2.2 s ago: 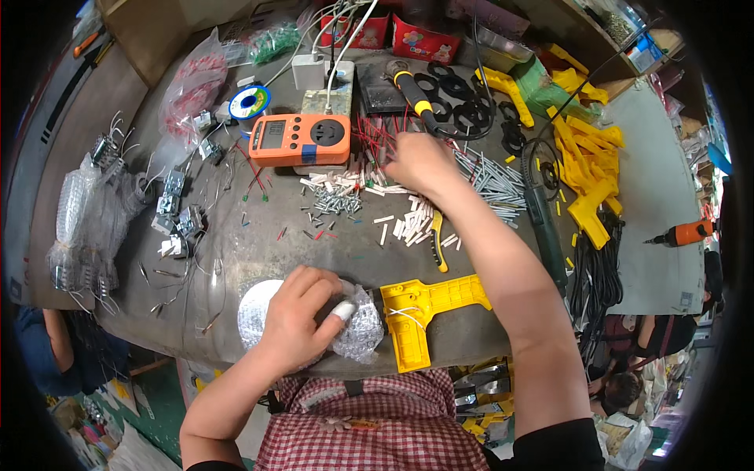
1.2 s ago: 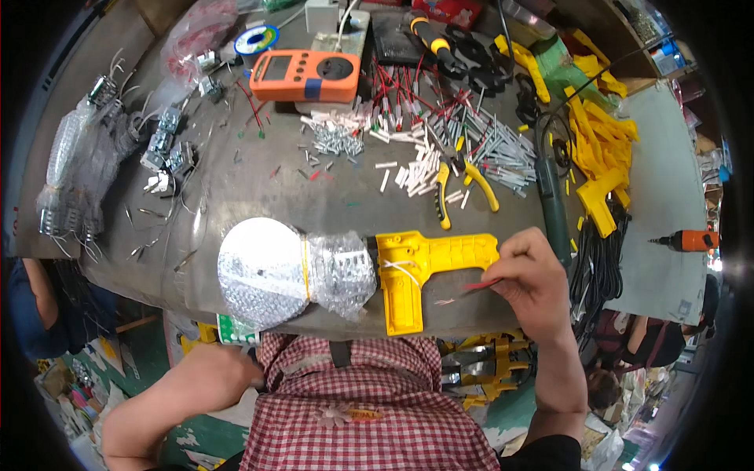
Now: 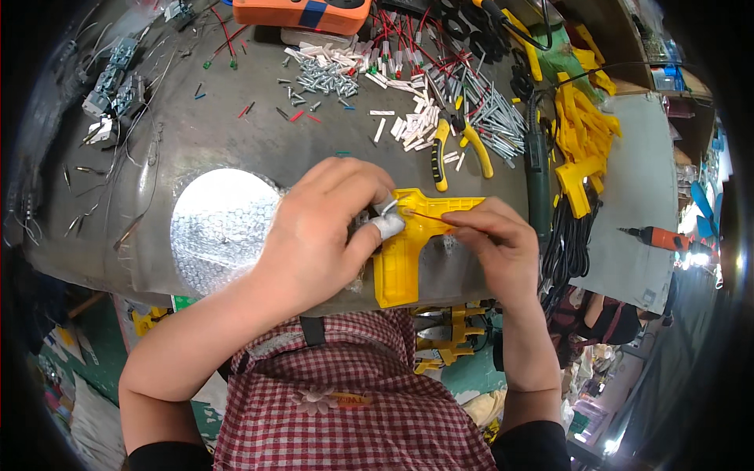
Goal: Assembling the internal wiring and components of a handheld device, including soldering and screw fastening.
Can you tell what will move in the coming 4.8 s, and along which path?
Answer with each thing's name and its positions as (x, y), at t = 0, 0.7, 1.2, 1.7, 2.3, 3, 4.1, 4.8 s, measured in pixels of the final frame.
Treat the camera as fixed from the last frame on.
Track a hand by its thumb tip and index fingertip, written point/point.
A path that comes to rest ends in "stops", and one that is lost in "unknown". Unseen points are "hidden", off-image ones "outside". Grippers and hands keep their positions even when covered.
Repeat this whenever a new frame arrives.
yellow handle shell with bubble-wrapped round heating plate: (395, 238) (390, 237) (408, 228) (386, 299) (383, 267) stops
indicator lamp with red and black leads: (426, 217) (413, 225) (429, 275) (351, 376) (381, 239) (370, 237) (396, 251) (383, 261)
left hand: (370, 226)/(371, 205) (363, 228)/(360, 210) (371, 260)/(389, 195) (367, 321)/(388, 267) (385, 255)/(398, 204) (358, 244)/(359, 225) (359, 265)/(367, 241) (345, 262)/(345, 219)
right hand: (454, 233)/(451, 212) (410, 241)/(414, 226) (502, 236)/(518, 207) (439, 327)/(451, 326) (452, 240)/(444, 234) (405, 254)/(415, 246) (400, 269)/(412, 261) (396, 253)/(398, 243)

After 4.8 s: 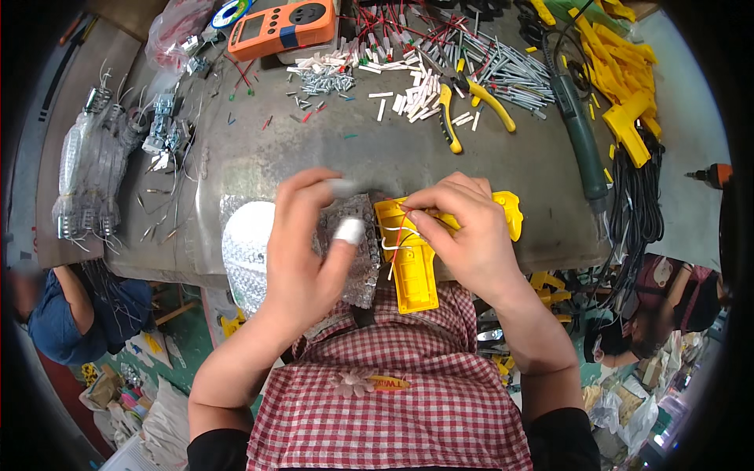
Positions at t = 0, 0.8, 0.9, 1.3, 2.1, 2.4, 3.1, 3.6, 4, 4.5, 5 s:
indicator lamp with red and black leads: (402, 230) (375, 202) (373, 201) (374, 199) (366, 211) hidden hidden hidden hidden (373, 194) (362, 208)
left hand: (354, 230)/(343, 190) (365, 209)/(370, 191) (363, 209)/(368, 191) (368, 206)/(364, 191) (325, 210)/(339, 194) (349, 217)/(343, 194) (348, 214)/(335, 193) (349, 220)/(346, 212) (351, 200)/(353, 183) (395, 77)/(406, 66) (339, 157)/(335, 144)
right hand: (411, 220)/(411, 210) (391, 217)/(401, 217) (389, 215)/(398, 212) (390, 214)/(400, 215) (376, 224)/(386, 220) (371, 212)/(377, 201) (373, 221)/(380, 213) (372, 215)/(380, 207) (376, 206)/(389, 202) (379, 192)/(390, 191) (374, 211)/(382, 202)

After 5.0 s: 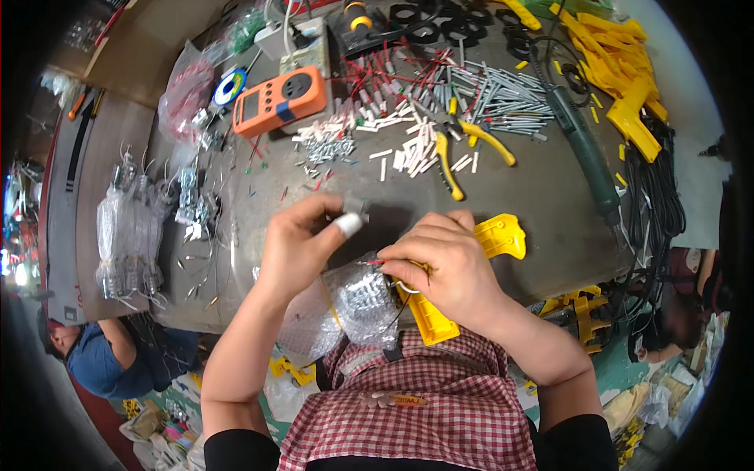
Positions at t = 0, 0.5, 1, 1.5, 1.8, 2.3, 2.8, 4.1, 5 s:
yellow handle shell with bubble-wrapped round heating plate: (412, 288) (404, 291) (404, 288) (392, 284) (394, 271) (419, 295) (405, 284) (407, 291) (407, 291)
indicator lamp with red and black leads: (379, 261) (367, 264) (379, 274) (391, 284) (398, 290) stops
bundled black power cord: hidden hidden hidden hidden hidden (667, 196) (633, 171) (609, 223) (597, 230)
empty yellow handle half shell: (630, 114) (630, 114) (630, 114) (630, 114) (630, 114) (630, 130) (565, 210) (471, 47) (471, 47)
small white insulating sleeve: (363, 218) (342, 259) (352, 267) (363, 276) (370, 281) stops
left hand: (350, 220)/(346, 208) (344, 263)/(337, 242) (366, 275)/(365, 257) (335, 278)/(333, 271) (329, 322)/(324, 267) (450, 377)/(480, 263) (455, 333)/(478, 307) (377, 186)/(378, 153) (378, 207)/(354, 153)
right hand: (385, 269)/(392, 260) (385, 268)/(390, 262) (392, 276)/(399, 264) (372, 283)/(375, 275) (583, 183)/(589, 173) (691, 202)/(652, 166) (636, 177)/(637, 154) (416, 191)/(417, 184) (404, 224)/(406, 228)

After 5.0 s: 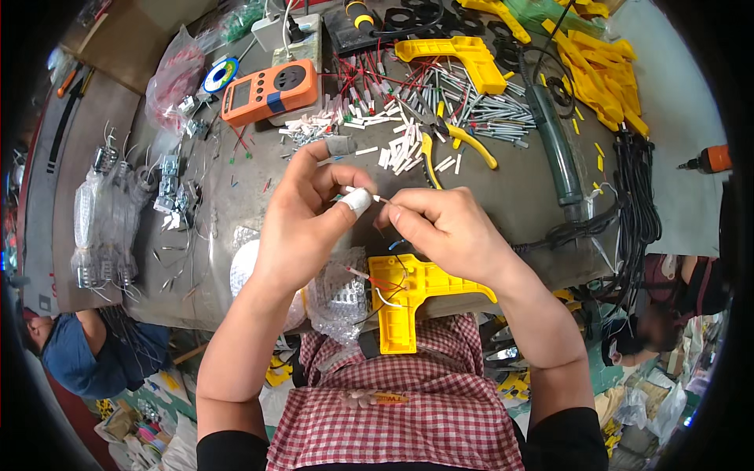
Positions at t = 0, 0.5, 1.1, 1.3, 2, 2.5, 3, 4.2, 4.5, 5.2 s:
bundled black power cord: (577, 231) (582, 233) (594, 232) (594, 233) (577, 255) (561, 263) (566, 250) (552, 249) (554, 248) (545, 254)
small white insulating sleeve: (368, 194) (378, 205) hidden hidden hidden hidden hidden hidden hidden hidden
left hand: (366, 201)/(345, 147) (379, 214)/(373, 145) (414, 205)/(432, 150) (417, 207)/(432, 174) (292, 368)/(303, 354) (362, 300)/(361, 285) (363, 265)/(367, 248) (369, 274)/(367, 232) (370, 267)/(363, 224) (371, 269)/(366, 248)
right hand: (391, 219)/(391, 224) (409, 220)/(415, 212) (437, 223)/(440, 182) (450, 224)/(445, 190) (427, 295)/(427, 278) (415, 280)/(420, 266) (377, 275)/(400, 274) (404, 246)/(407, 243) (405, 250)/(404, 247) (397, 257)/(401, 248)

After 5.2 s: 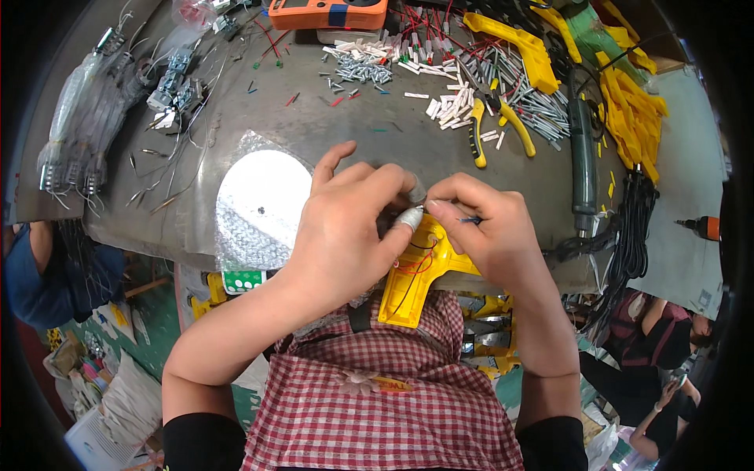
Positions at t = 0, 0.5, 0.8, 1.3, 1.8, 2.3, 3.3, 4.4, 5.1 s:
yellow handle shell with bubble-wrapped round heating plate: (415, 253) (410, 258) (414, 242) (417, 241) (423, 228) (423, 235) (431, 238) (430, 231) (424, 229)
bundled black power cord: (582, 245) (586, 245) (590, 242) (590, 236) (590, 234) (590, 235) (601, 245) stops
left hand: (396, 220)/(400, 193) (402, 226)/(418, 192) (403, 206)/(405, 150) (404, 205)/(411, 140) (403, 192)/(410, 121) (403, 200)/(437, 136) (406, 228)/(437, 208) (442, 183)/(457, 146) (421, 171)/(420, 155)
right hand: (431, 212)/(434, 203) (421, 207)/(420, 206) (432, 202)/(434, 179) (432, 212)/(439, 199) (440, 190)/(442, 168) (428, 196)/(430, 190) (469, 199)/(462, 182) (457, 198)/(455, 185) (457, 196)/(467, 188)

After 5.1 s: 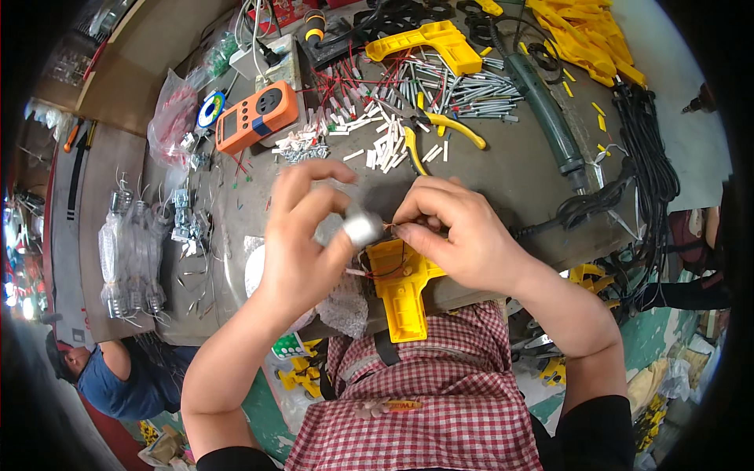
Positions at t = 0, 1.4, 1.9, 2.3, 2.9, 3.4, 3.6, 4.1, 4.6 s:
bundled black power cord: (589, 205) (584, 202) (583, 203) (581, 204) (586, 206) (586, 207) (592, 203) (576, 231) (565, 242)
left hand: (362, 229)/(354, 218) (352, 226)/(364, 200) (356, 214)/(356, 205) (355, 217)/(356, 197) (365, 237)/(375, 213) (366, 230)/(378, 213) (380, 238)/(375, 225) (383, 221)/(379, 205) (217, 295)/(216, 283)
right hand: (403, 234)/(412, 222) (397, 224)/(404, 214) (402, 233)/(411, 227) (400, 233)/(410, 224) (402, 237)/(414, 228) (420, 245)/(421, 231) (410, 241)/(416, 227) (423, 226)/(420, 210) (398, 217)/(385, 200)

